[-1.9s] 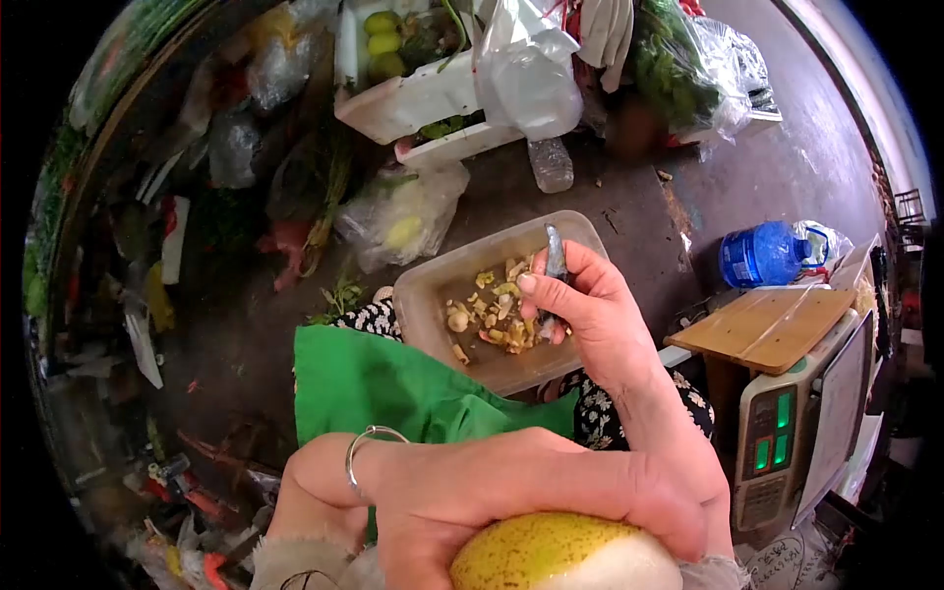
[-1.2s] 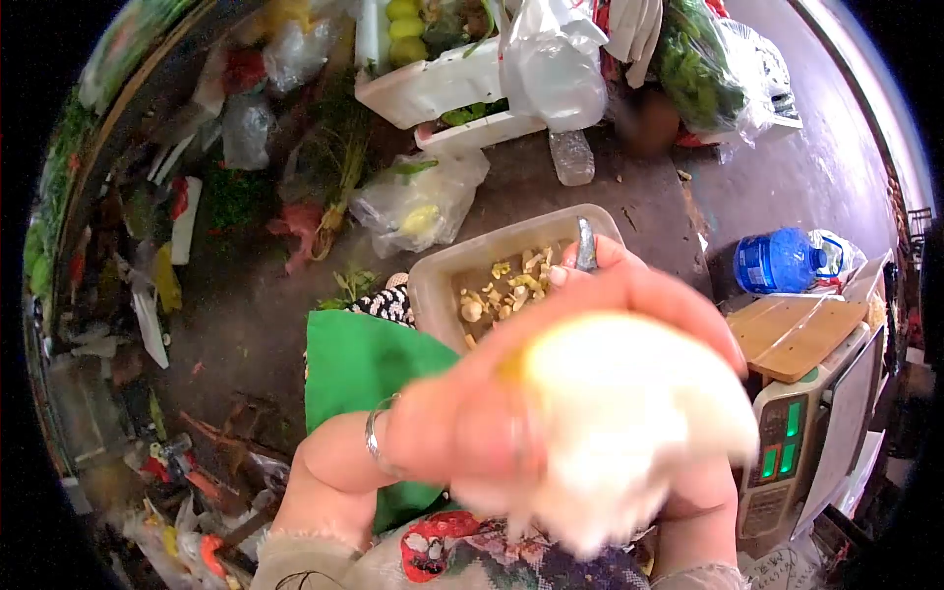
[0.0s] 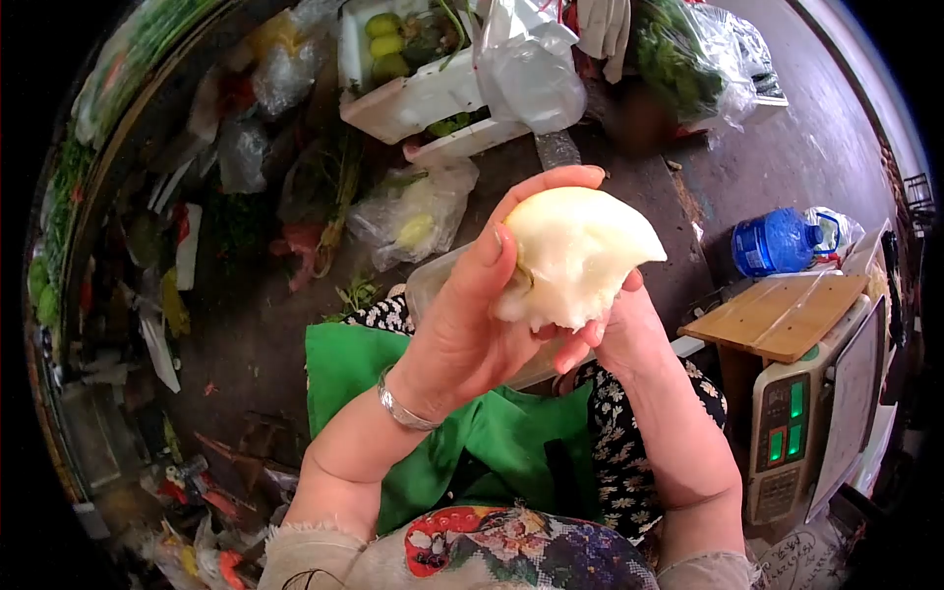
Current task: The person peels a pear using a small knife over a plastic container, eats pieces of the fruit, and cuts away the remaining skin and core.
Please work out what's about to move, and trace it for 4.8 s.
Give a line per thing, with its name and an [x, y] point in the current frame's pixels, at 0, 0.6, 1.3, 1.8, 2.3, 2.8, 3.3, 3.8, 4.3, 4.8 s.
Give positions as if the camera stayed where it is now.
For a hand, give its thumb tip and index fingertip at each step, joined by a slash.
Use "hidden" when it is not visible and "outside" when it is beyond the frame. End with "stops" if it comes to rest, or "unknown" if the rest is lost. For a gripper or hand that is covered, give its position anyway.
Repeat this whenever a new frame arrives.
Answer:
partly peeled yellow pear: [575, 254] [556, 262] [530, 296] [520, 290] [531, 277] [554, 250] [560, 248] [563, 271] [568, 311] [590, 433]
left hand: [488, 196]/[592, 184] [411, 186]/[608, 203] [396, 215]/[576, 234] [407, 207]/[566, 236] [405, 186]/[577, 217] [450, 179]/[603, 208] [436, 181]/[596, 206] [425, 197]/[606, 212] [437, 259]/[592, 235] [409, 467]/[679, 360]
right hand: [577, 265]/[543, 238] [572, 275]/[542, 241] [546, 271]/[534, 229] [546, 273]/[535, 229] [548, 266]/[537, 230] [611, 285]/[537, 229] [649, 290]/[536, 225] [579, 276]/[540, 233] [542, 284]/[524, 240] [541, 264]/[551, 268]

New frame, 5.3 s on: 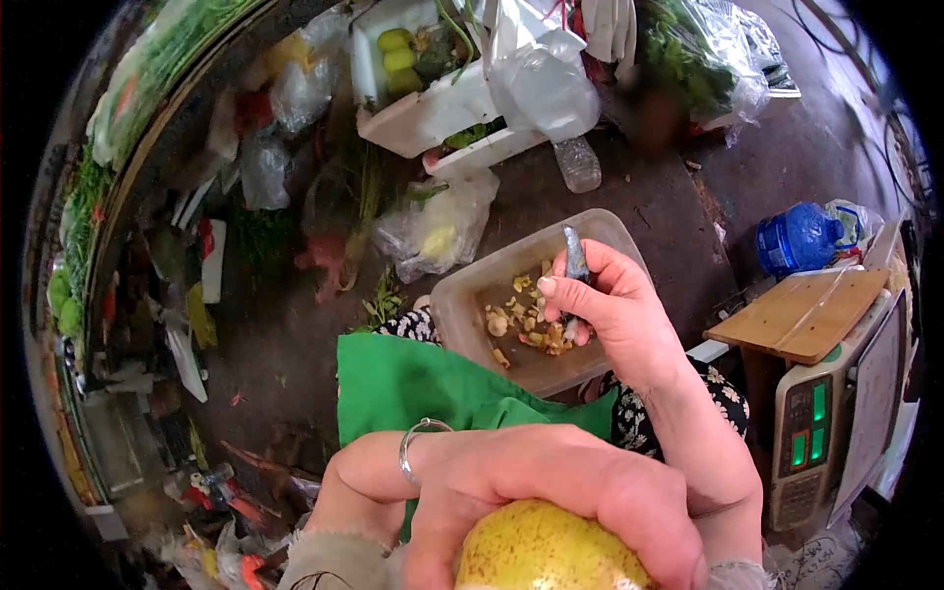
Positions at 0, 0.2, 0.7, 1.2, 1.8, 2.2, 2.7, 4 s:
partly peeled yellow pear: [549, 552] [517, 565] [531, 560] [571, 347] [560, 291] [532, 259] [542, 250] [528, 255]
small metal peeling knife: [574, 274] [574, 273] [575, 273] [598, 253] [626, 229] [643, 213] [652, 232] [680, 220]
left hand: outside/[698, 586] outside outside [365, 294]/[649, 262] [386, 234]/[601, 210] [560, 326]/[556, 190] [544, 301]/[541, 185] [517, 296]/[543, 188]
right hand: [549, 284]/[562, 285] [547, 283]/[556, 283] [550, 283]/[556, 282] [563, 265]/[552, 258] [581, 262]/[568, 246] [636, 214]/[630, 199] [663, 224]/[649, 203] [670, 213]/[654, 214]

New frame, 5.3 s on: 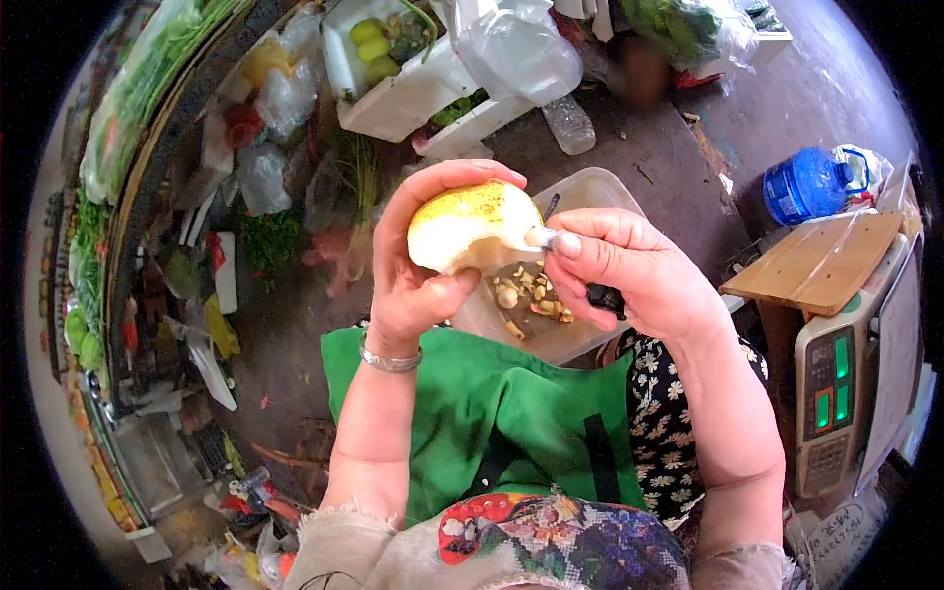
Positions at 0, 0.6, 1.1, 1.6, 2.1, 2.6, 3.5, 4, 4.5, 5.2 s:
partly peeled yellow pear: [472, 226] [464, 213] [496, 216] [547, 235] [563, 255] [506, 218] [526, 232] [524, 243] [563, 269] [559, 276]
small metal peeling knife: [575, 265] [591, 186] [603, 189] [602, 185] [612, 177] [646, 150] [609, 172] [584, 181] [594, 172] [572, 187]
left hand: [468, 279]/[483, 169] [459, 255]/[474, 152] [488, 245]/[487, 152] [561, 285]/[544, 171] [560, 299]/[570, 192] [468, 254]/[507, 150] [522, 274]/[515, 146] [551, 291]/[502, 146] [553, 324]/[540, 157] [556, 312]/[553, 167]
right hand: [562, 233]/[575, 291] [590, 186]/[568, 203] [598, 202]/[571, 173] [617, 171]/[591, 160] [613, 165]/[599, 171] [642, 152]/[630, 136] [607, 176]/[585, 152] [569, 199]/[579, 206] [587, 174]/[579, 171] [565, 199]/[567, 213]

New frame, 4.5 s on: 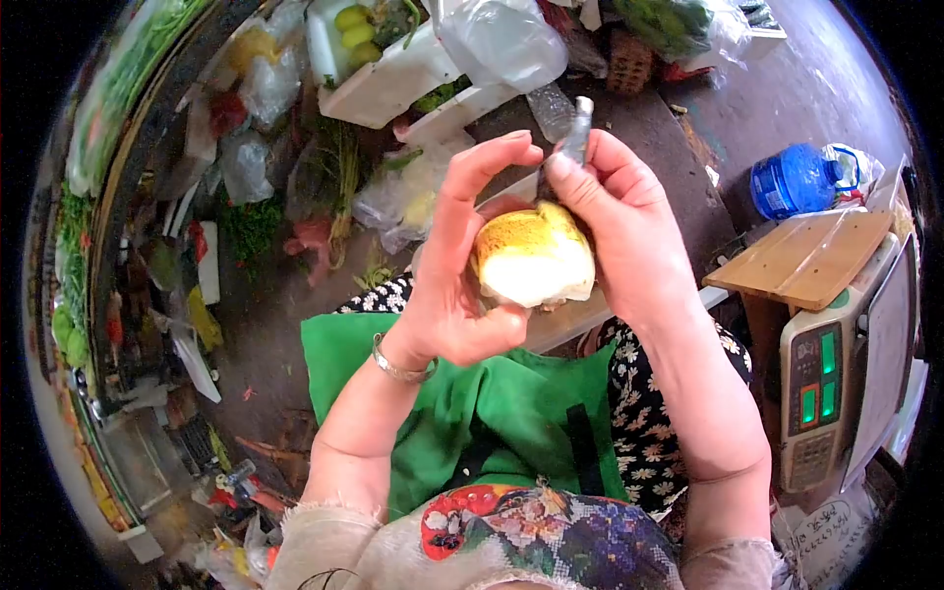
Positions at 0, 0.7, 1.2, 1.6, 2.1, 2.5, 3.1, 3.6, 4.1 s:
partly peeled yellow pear: [534, 255] [531, 262] [529, 253] [522, 260] [541, 252] [515, 262] [548, 259] [499, 222] [457, 191]
small metal peeling knife: [569, 155] [545, 169] [555, 177] [532, 177] [571, 159] [520, 209] [562, 157] [630, 122] [588, 212]
left hand: [524, 313]/[512, 139] [528, 300]/[524, 148] [532, 287]/[523, 129] [527, 291]/[505, 124] [536, 288]/[516, 128] [524, 281]/[501, 119] [561, 296]/[510, 129] [494, 270]/[479, 123] [436, 247]/[486, 120]
right hand: [562, 156]/[554, 154] [537, 182]/[540, 197] [550, 183]/[527, 176] [519, 198]/[524, 199] [568, 154]/[546, 154] [512, 227]/[532, 226] [539, 185]/[550, 187] [618, 120]/[617, 129] [531, 194]/[542, 187]

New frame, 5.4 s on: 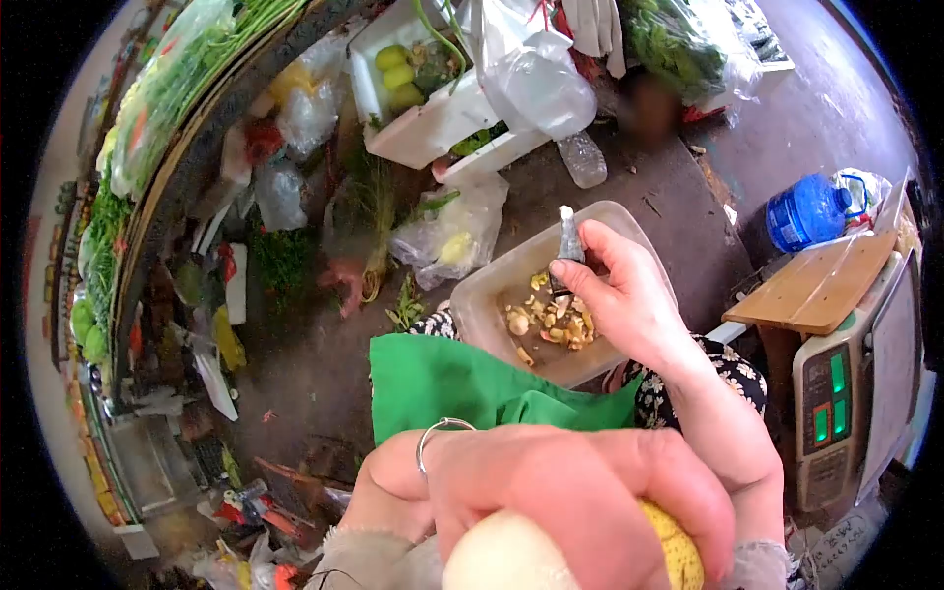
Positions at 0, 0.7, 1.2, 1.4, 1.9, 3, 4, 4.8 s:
partly peeled yellow pear: [553, 558] [534, 203] [552, 212] [567, 216] [595, 266] [556, 219] [537, 219] [541, 229]
small metal peeling knife: [568, 251] [620, 201] [631, 202] [633, 197] [617, 184] [649, 203] [621, 216] hidden
left hand: outside/[630, 572] [512, 255]/[526, 134] [508, 251]/[525, 139] [553, 268]/[527, 137] [588, 343]/[584, 190] [533, 265]/[529, 153] [515, 267]/[516, 150] [471, 251]/[554, 173]
right hand: [565, 271]/[580, 265] [611, 218]/[597, 197] [637, 196]/[620, 191] [639, 198]/[621, 186] [635, 222]/[611, 195] [632, 223]/[621, 200] [597, 229]/[599, 221] [576, 275]/[580, 253]

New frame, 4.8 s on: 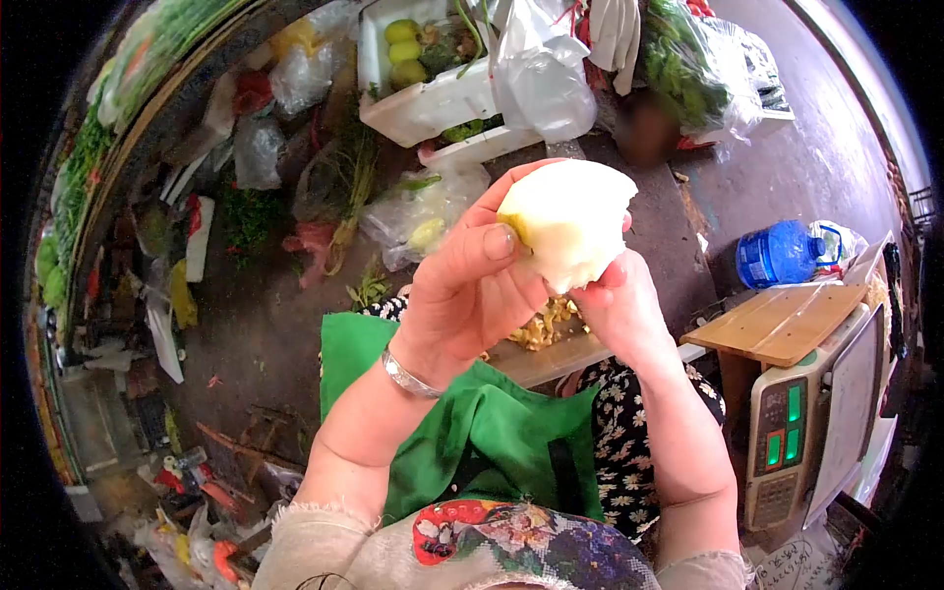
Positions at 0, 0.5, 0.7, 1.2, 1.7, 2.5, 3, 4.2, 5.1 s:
partly peeled yellow pear: [568, 221] [577, 211] [577, 208] [596, 234] [615, 271] [648, 425] [648, 505] [615, 260] [631, 262]
left hand: [504, 230]/[582, 171] [507, 190]/[589, 174] [503, 183]/[583, 177] [571, 259]/[590, 174] [606, 326]/[612, 197] [622, 501]/[658, 327] outside/[700, 546] [578, 286]/[614, 197] [595, 271]/[637, 192]
right hand: [565, 275]/[571, 255] [566, 281]/[576, 276] [563, 283]/[567, 277] [555, 296]/[568, 281] [547, 318]/[559, 259] [559, 301]/[572, 278] [548, 284]/[566, 277] [555, 296]/[553, 266] [551, 309]/[548, 263]

